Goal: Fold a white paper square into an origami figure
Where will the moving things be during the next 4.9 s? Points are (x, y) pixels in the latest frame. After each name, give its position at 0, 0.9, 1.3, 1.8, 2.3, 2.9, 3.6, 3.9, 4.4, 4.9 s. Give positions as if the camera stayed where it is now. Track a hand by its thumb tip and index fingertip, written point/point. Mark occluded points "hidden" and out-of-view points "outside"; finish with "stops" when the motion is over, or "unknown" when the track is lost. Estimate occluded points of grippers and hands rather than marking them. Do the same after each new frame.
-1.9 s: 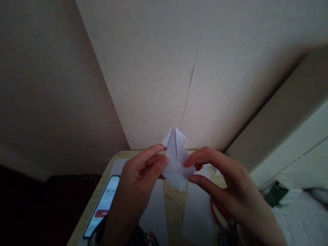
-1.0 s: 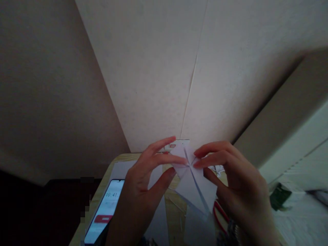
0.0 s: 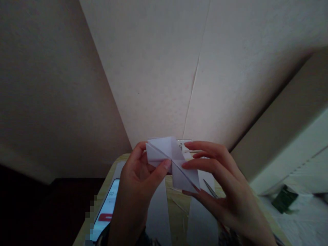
white folded origami paper: (172, 161) (175, 166) (179, 171) (177, 170) (179, 168) (177, 162) (176, 165) (175, 166) (177, 172) (186, 173)
left hand: (173, 153)/(162, 147) (185, 166)/(167, 154) (189, 168)/(173, 160) (183, 165)/(172, 154) (184, 165)/(170, 149) (184, 157)/(170, 149) (183, 159)/(168, 155) (181, 160)/(171, 159) (183, 165)/(171, 160) (195, 171)/(181, 163)
right hand: (183, 185)/(182, 169) (197, 174)/(193, 176) (202, 167)/(204, 173) (206, 185)/(204, 179) (206, 178)/(202, 179) (207, 162)/(203, 173) (196, 164)/(199, 171) (196, 165)/(199, 173) (194, 168)/(198, 177) (207, 168)/(215, 181)

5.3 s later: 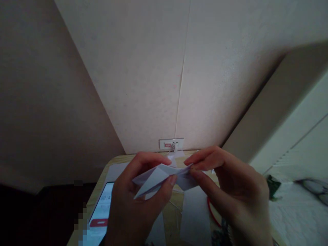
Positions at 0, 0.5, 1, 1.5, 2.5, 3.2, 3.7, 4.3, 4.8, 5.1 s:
white folded origami paper: (170, 178) (166, 170) (165, 173) (163, 174) (167, 173) (171, 173) (172, 178) (165, 171) (166, 173) (167, 176)
left hand: (172, 172)/(169, 169) (176, 170)/(165, 157) (176, 171)/(164, 156) (174, 170)/(161, 161) (178, 167)/(164, 166) (176, 172)/(179, 169) (175, 178)/(178, 175) (172, 165)/(165, 162) (176, 168)/(168, 167) (179, 169)/(173, 167)
right hand: (188, 164)/(194, 178) (188, 164)/(191, 175) (184, 163)/(188, 169) (177, 164)/(179, 161) (177, 164)/(187, 177) (178, 163)/(184, 174) (175, 166)/(181, 177) (177, 167)/(176, 163) (180, 165)/(180, 170) (179, 166)/(176, 172)

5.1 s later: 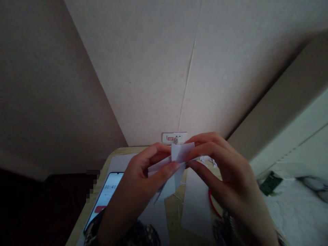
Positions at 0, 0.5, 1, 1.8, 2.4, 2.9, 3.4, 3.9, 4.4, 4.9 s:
white folded origami paper: (173, 168) (173, 178) (178, 174) (178, 167) (176, 168) (177, 168) (177, 164) (179, 165) (176, 162) (172, 154)
left hand: (186, 162)/(179, 160) (196, 172)/(185, 162) (191, 166)/(179, 158) (194, 160)/(180, 151) (192, 161)/(178, 151) (186, 159)/(181, 151) (188, 160)/(176, 157) (185, 160)/(179, 163) (183, 158)/(178, 170) (176, 153)/(171, 147)
right hand: (186, 159)/(184, 165) (188, 162)/(187, 175) (188, 165)/(188, 163) (195, 148)/(197, 163) (190, 148)/(196, 161) (190, 149)/(196, 160) (179, 154)/(185, 160) (184, 151)/(197, 169) (182, 156)/(197, 169) (186, 148)/(193, 167)

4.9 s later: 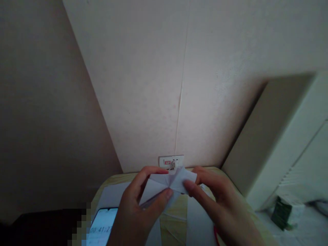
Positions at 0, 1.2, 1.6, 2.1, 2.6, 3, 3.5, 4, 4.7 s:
white folded origami paper: (168, 186) (170, 187) (175, 191) (177, 197) (179, 197) (181, 204) (181, 209) (179, 213) (182, 215)
left hand: (172, 185)/(167, 178) (173, 183)/(157, 162) (181, 186)/(162, 162) (183, 191)/(166, 164) (187, 193)/(170, 167) (193, 204)/(175, 170) (195, 201)/(176, 171) (192, 202)/(175, 172) (194, 205)/(179, 177)
right hand: (182, 179)/(191, 201) (175, 198)/(179, 210) (181, 192)/(177, 176) (185, 186)/(185, 194) (185, 189)/(183, 199) (184, 191)/(185, 198) (187, 191)/(190, 204) (184, 196)/(183, 203) (187, 192)/(187, 188)

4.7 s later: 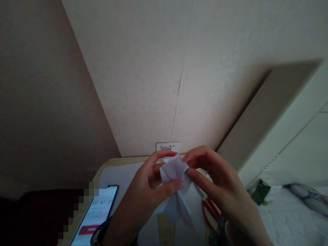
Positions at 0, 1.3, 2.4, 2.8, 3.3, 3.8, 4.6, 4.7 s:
white folded origami paper: (176, 187) (178, 187) (177, 194) (177, 195) (177, 194) (174, 185) (172, 175) (167, 175)
left hand: (187, 179)/(175, 157) (190, 183)/(175, 156) (184, 181)/(180, 160) (187, 182)/(182, 162) (186, 183)/(180, 162) (182, 179)/(171, 155) (179, 183)/(164, 146) (175, 172)/(161, 148)
right hand: (182, 169)/(182, 165) (183, 171)/(182, 175) (184, 167)/(193, 183) (185, 169)/(198, 184) (185, 167)/(196, 181) (179, 168)/(195, 191) (185, 163)/(198, 181) (181, 165)/(190, 183)

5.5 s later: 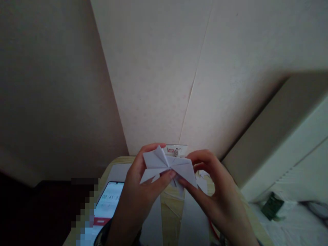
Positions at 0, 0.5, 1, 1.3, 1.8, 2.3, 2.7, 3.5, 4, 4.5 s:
white folded origami paper: (169, 168) (174, 167) (174, 167) (173, 165) (171, 164) (166, 159) (165, 162) (163, 169) (166, 171) (170, 173)
left hand: (179, 164)/(164, 148) (183, 169)/(171, 160) (183, 166)/(179, 163) (178, 160)/(171, 157) (176, 160)/(167, 151) (171, 154)/(164, 146) (172, 158)/(165, 150) (174, 161)/(162, 157) (171, 166)/(164, 158) (180, 169)/(168, 161)
right hand: (181, 171)/(184, 163) (195, 170)/(186, 173) (190, 175)/(185, 179) (190, 171)/(186, 171) (188, 167)/(188, 171) (188, 165)/(183, 165) (184, 164)/(184, 168) (185, 169)/(187, 179) (188, 171)/(189, 185) (192, 167)/(199, 186)

